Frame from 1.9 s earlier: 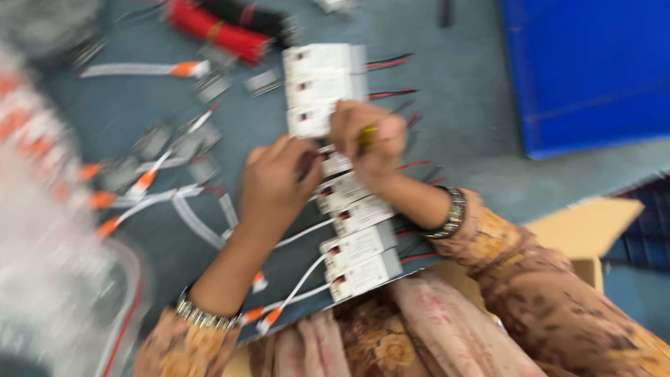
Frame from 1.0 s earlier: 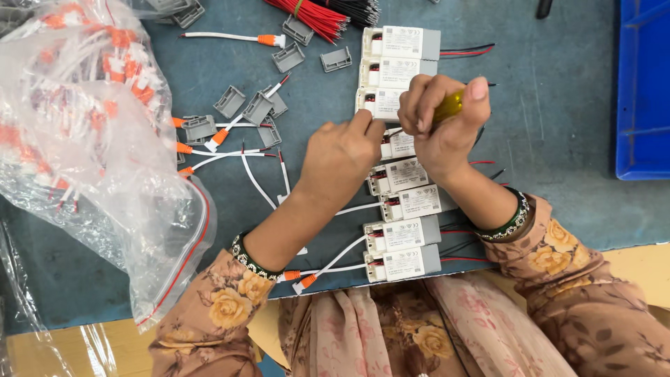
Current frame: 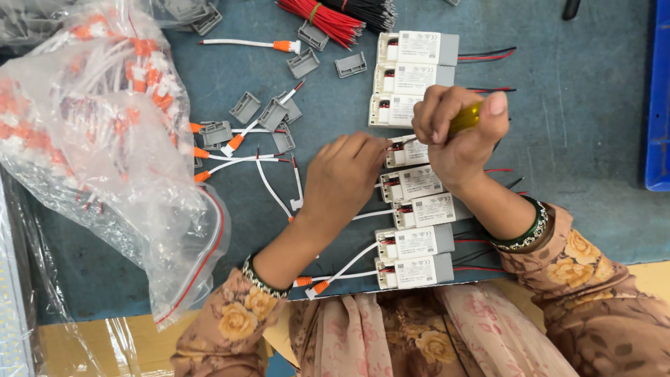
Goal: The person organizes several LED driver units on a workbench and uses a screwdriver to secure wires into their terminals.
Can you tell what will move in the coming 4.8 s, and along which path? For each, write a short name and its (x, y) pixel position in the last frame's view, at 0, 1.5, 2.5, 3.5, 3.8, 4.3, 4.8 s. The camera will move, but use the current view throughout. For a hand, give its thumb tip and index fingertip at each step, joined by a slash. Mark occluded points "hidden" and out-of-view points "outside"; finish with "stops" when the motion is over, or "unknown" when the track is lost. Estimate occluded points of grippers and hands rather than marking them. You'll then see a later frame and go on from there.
yellow-handled screwdriver: (456, 120) (452, 125) (496, 85) (404, 132) (405, 129) (487, 56) (417, 71)
white cable with orange connector: (330, 186) (325, 180) (302, 197) stops
white cable with orange connector: (299, 188) (299, 188) (283, 215) (307, 156) (306, 151) (262, 143) (264, 136)
left hand: (384, 156)/(383, 147) (375, 169)/(382, 152) (280, 166)/(263, 165) (338, 155)/(340, 144) (331, 139)/(339, 134) (332, 99)/(320, 98) (342, 106)/(327, 102)
right hand: (505, 96)/(443, 140) (505, 106)/(443, 147) (570, 56)/(487, 111) (364, 127)/(370, 124) (363, 128)/(369, 124) (608, 14)/(478, 97) (481, 24)/(420, 93)

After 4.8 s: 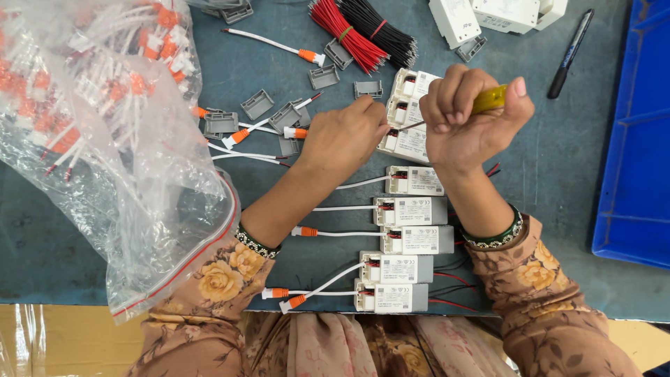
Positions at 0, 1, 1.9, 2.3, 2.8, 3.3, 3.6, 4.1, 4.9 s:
yellow-handled screwdriver: (471, 106) (463, 116) (462, 120) (463, 123) (479, 115) (479, 112) (475, 116) (470, 120) (468, 122)
white cable with orange connector: (327, 132) (331, 124) (333, 124) (335, 124) (343, 125) (342, 144) (341, 145) (335, 133) (337, 124)
left hand: (389, 129)/(377, 124) (394, 125)/(385, 121) (394, 128)/(385, 121) (393, 127)/(386, 124) (398, 126)/(391, 121) (397, 132)/(390, 128) (398, 133)/(391, 126) (396, 134)/(394, 128) (394, 153)/(390, 139)
right hand: (527, 80)/(466, 125) (516, 106)/(452, 126) (517, 110)/(451, 129) (517, 118)/(450, 133) (539, 107)/(469, 128) (531, 92)/(467, 130) (528, 98)/(464, 132) (521, 111)/(456, 134) (523, 113)/(456, 134)

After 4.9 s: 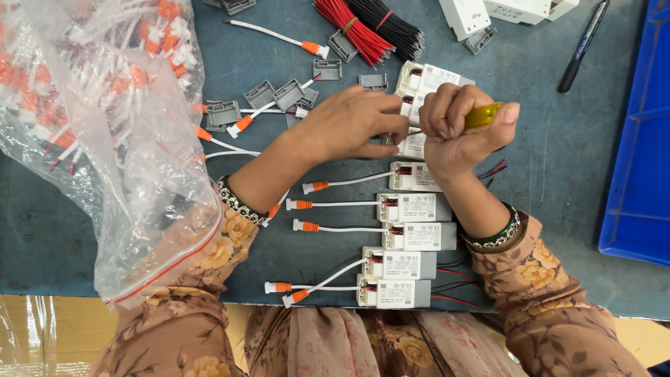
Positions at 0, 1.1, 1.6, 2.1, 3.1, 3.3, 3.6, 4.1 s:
yellow-handled screwdriver: (469, 119) (469, 114) (471, 114) (471, 123) (481, 129) (481, 131) (500, 104) (615, 127)
white LED driver unit: (418, 146) (415, 139) (416, 133) (414, 125) (424, 117) (425, 119) (435, 129) (444, 162)
white cable with orange connector: (340, 121) (338, 116) (337, 106) (336, 106) (344, 109) (345, 114) (352, 117) (359, 154)
left hand: (396, 152)/(392, 137) (392, 131)/(388, 124) (389, 118)/(392, 114) (391, 117)/(392, 118) (397, 129)/(390, 117) (400, 127)/(395, 109) (403, 129)/(399, 117) (399, 153)/(402, 145)
right hand: (522, 109)/(457, 133) (524, 104)/(455, 130) (524, 111)/(455, 132) (526, 119)/(455, 140) (539, 129)/(464, 149) (538, 131)/(466, 148) (580, 88)/(493, 128) outside/(649, 134)

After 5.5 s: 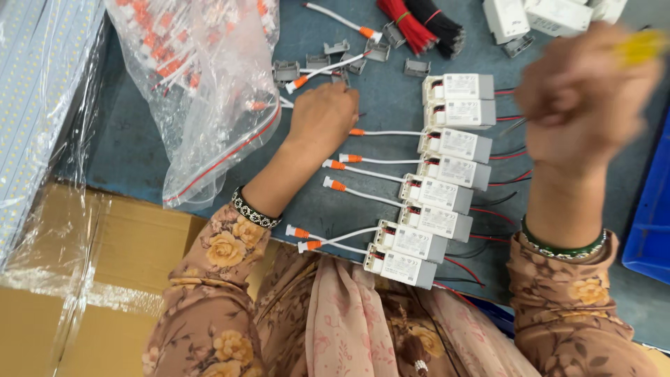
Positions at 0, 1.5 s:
yellow-handled screwdriver: (623, 54) (496, 102)
white cable with orange connector: (340, 113) (416, 104)
left hand: (354, 117)/(349, 106) (426, 104)/(424, 100)
right hand: (581, 69)/(554, 98) (446, 100)/(449, 93)

